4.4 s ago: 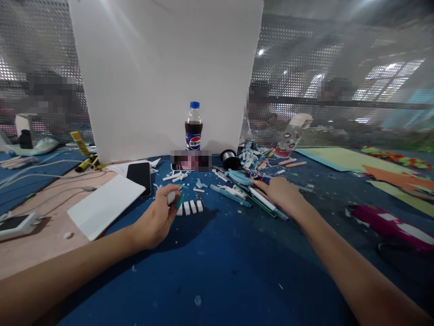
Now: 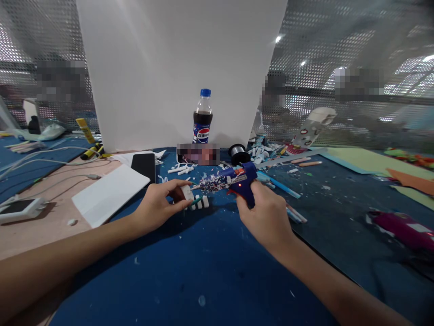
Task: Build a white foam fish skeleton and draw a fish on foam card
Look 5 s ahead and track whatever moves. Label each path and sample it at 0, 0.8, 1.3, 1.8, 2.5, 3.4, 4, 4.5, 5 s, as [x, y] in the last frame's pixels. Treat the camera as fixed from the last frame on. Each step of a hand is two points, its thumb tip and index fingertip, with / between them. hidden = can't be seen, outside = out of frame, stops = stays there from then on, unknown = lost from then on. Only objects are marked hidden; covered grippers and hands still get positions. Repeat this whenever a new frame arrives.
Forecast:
blue hot glue gun: [240, 178] [243, 176] [274, 179] [287, 189] stops
small white foam block: [189, 194] [186, 190] [188, 191] [190, 195] [204, 208] [231, 191] [228, 196] [222, 199] [222, 198]
left hand: [190, 197]/[191, 186] [188, 195]/[190, 180] [187, 195]/[192, 180] [189, 197]/[197, 182] [201, 215]/[213, 194] [184, 206]/[182, 176] [179, 205]/[181, 183] [177, 205]/[179, 182] [185, 204]/[186, 180]
right hand: [244, 193]/[247, 200] [246, 186]/[246, 183] [263, 178]/[275, 183] [259, 173]/[287, 171] [214, 193]/[212, 213] [231, 182]/[239, 197] [228, 185]/[237, 199] [222, 188]/[231, 202] [223, 188]/[229, 198]

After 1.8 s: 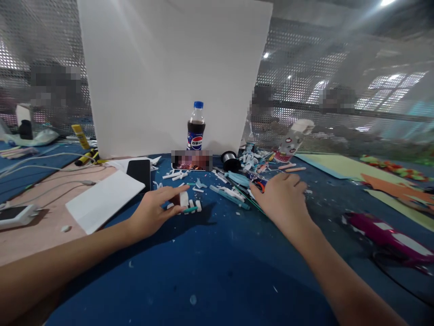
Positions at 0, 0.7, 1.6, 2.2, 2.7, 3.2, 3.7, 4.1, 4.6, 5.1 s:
small white foam block: [184, 199] [196, 211] [221, 195] [219, 200] [214, 203] [214, 202] [214, 202] [213, 202] [213, 203] [205, 201]
left hand: [182, 201]/[190, 187] [194, 218]/[204, 198] [178, 210]/[177, 182] [173, 209]/[176, 188] [171, 210]/[174, 188] [179, 208]/[180, 185] [180, 215]/[181, 186] [180, 219]/[182, 190] [180, 218]/[184, 193] [183, 217]/[186, 194]
right hand: [247, 178]/[271, 177] [204, 197]/[204, 216] [222, 187]/[229, 201] [219, 190]/[228, 203] [213, 192]/[222, 205] [215, 193]/[220, 202] [217, 210]/[220, 198] [216, 213]/[218, 198] [215, 211]/[219, 198] [210, 208]/[210, 198]

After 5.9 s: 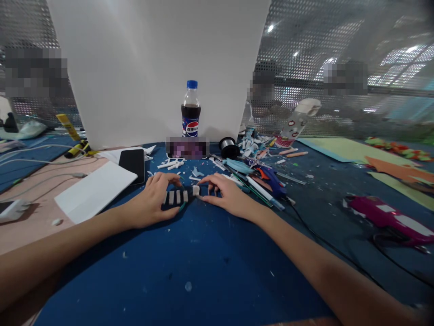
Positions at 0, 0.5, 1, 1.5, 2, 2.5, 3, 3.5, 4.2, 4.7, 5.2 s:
right hand: [202, 196]/[199, 186] [200, 198]/[196, 188] [205, 193]/[204, 186] [202, 188]/[210, 194] [199, 193]/[209, 191] [196, 192]/[207, 192] [197, 193]/[205, 188] [200, 191]/[205, 194] [201, 182]/[208, 195] [202, 187]/[209, 200] [204, 189]/[210, 200]

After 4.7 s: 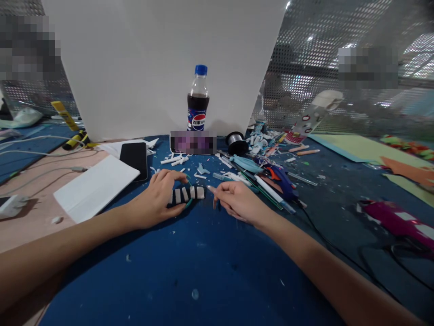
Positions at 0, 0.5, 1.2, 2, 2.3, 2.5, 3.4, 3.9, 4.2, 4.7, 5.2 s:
right hand: [209, 187]/[217, 203] [211, 189]/[217, 202] [209, 190]/[220, 201] [218, 184]/[228, 188] [208, 202]/[208, 178] [203, 206]/[204, 181] [202, 204]/[203, 181] [202, 202]/[202, 181] [202, 202]/[202, 181] [203, 203]/[204, 181] [206, 203]/[207, 182]

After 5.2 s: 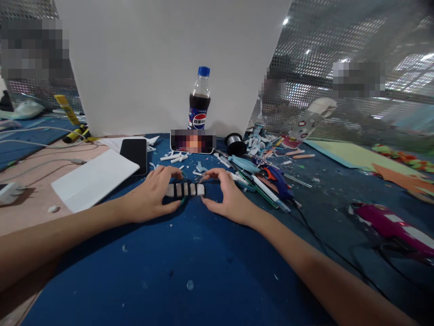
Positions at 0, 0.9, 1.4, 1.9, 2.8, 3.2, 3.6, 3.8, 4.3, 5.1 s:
white foam fish tail piece: [201, 168] [201, 168] [201, 168] [201, 168] [198, 166] [199, 159] [171, 199] [174, 208] [187, 210] [183, 211]
left hand: [180, 200]/[182, 179] [180, 200]/[182, 180] [181, 199]/[182, 180] [176, 188]/[178, 175] [175, 196]/[181, 179] [176, 189]/[178, 164] [170, 207]/[173, 198] [169, 207]/[166, 211] [185, 215]/[168, 216] [180, 218]/[169, 217]
right hand: [204, 199]/[205, 178] [205, 197]/[206, 177] [223, 176]/[229, 167] [223, 175]/[227, 169] [192, 166]/[204, 170] [196, 146]/[200, 171] [160, 217]/[186, 218] [176, 195]/[200, 205] [237, 167]/[236, 171] [224, 160]/[228, 153]

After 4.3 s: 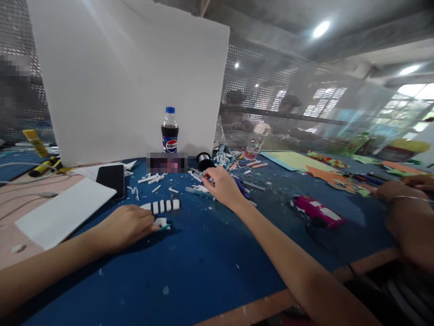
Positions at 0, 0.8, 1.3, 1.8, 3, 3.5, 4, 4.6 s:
white foam fish tail piece: [161, 222] [157, 223] [155, 221] [157, 221] [158, 222] [159, 223] [149, 211] hidden
gray pen with clear cap: hidden hidden hidden hidden [201, 174] [192, 177] [168, 223] [167, 222]
left hand: [159, 226]/[145, 231] [155, 229]/[146, 232] [154, 228]/[146, 234] [156, 228]/[146, 234] [154, 232]/[145, 241] [153, 232]/[145, 241] [154, 253]/[149, 242] [164, 213]/[158, 226]
right hand: [203, 180]/[204, 183] [195, 175]/[198, 169] [205, 173]/[205, 170] unknown

